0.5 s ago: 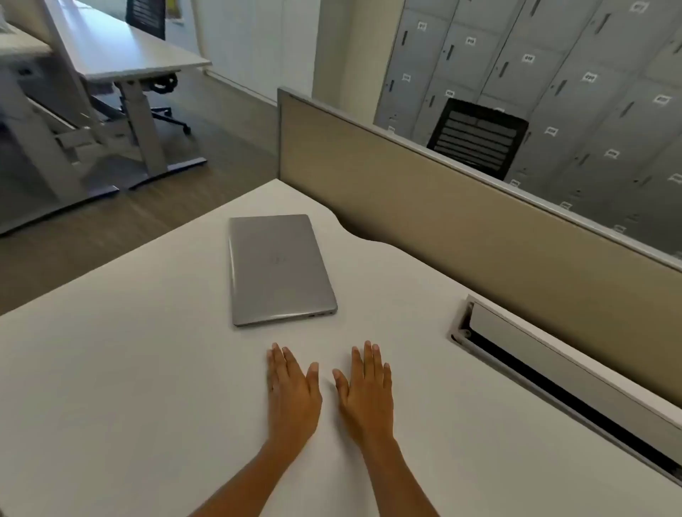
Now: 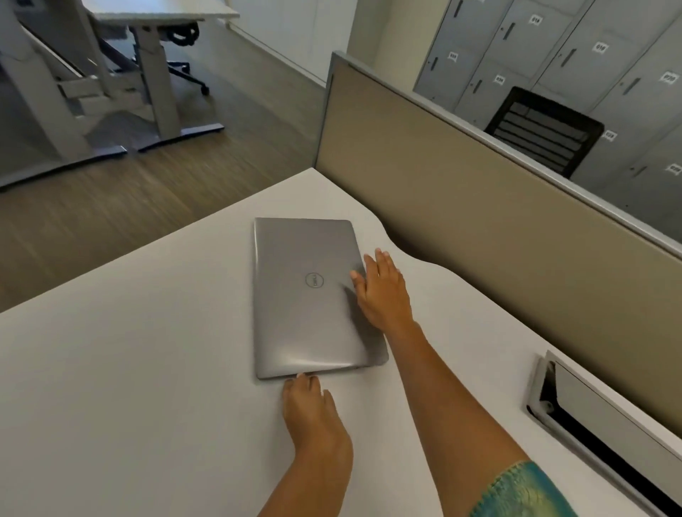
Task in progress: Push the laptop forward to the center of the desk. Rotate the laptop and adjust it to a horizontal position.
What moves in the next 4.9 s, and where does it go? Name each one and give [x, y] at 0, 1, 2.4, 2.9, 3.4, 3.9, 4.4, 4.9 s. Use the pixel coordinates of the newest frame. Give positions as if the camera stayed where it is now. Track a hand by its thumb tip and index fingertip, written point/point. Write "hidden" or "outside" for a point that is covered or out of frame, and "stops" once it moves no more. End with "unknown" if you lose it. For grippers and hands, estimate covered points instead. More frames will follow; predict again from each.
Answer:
closed gray Dell laptop: [314, 281] [342, 303] outside outside outside outside outside outside
right hand: [355, 272]/[367, 255] [349, 247]/[370, 250] outside outside outside outside outside outside

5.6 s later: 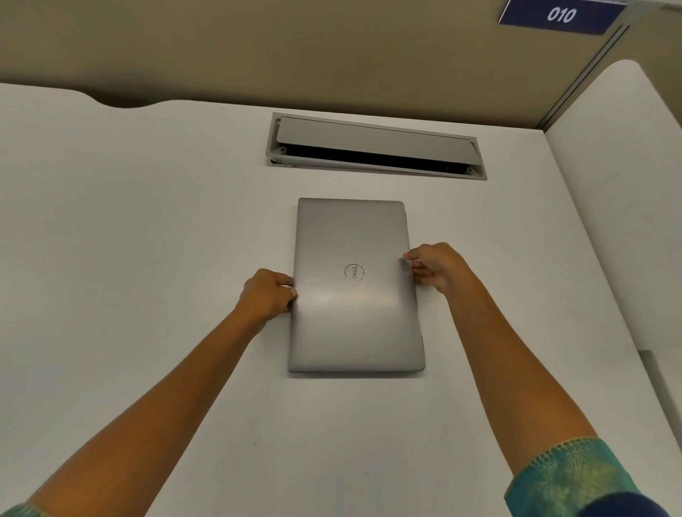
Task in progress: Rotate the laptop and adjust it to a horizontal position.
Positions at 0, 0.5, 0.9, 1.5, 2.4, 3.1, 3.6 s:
closed gray Dell laptop: [354, 273] [354, 273] [355, 273] [357, 280] [346, 296] stops
left hand: [294, 293]/[292, 283] [296, 227]/[288, 219] [345, 217]/[332, 212] [331, 227]/[316, 208] [265, 301]/[251, 285] [259, 316]/[250, 294] [265, 298]/[241, 281]
right hand: [405, 258]/[408, 258] [415, 351]/[422, 341] [385, 355]/[369, 356] [412, 353]/[409, 346] [428, 291]/[431, 290] stops

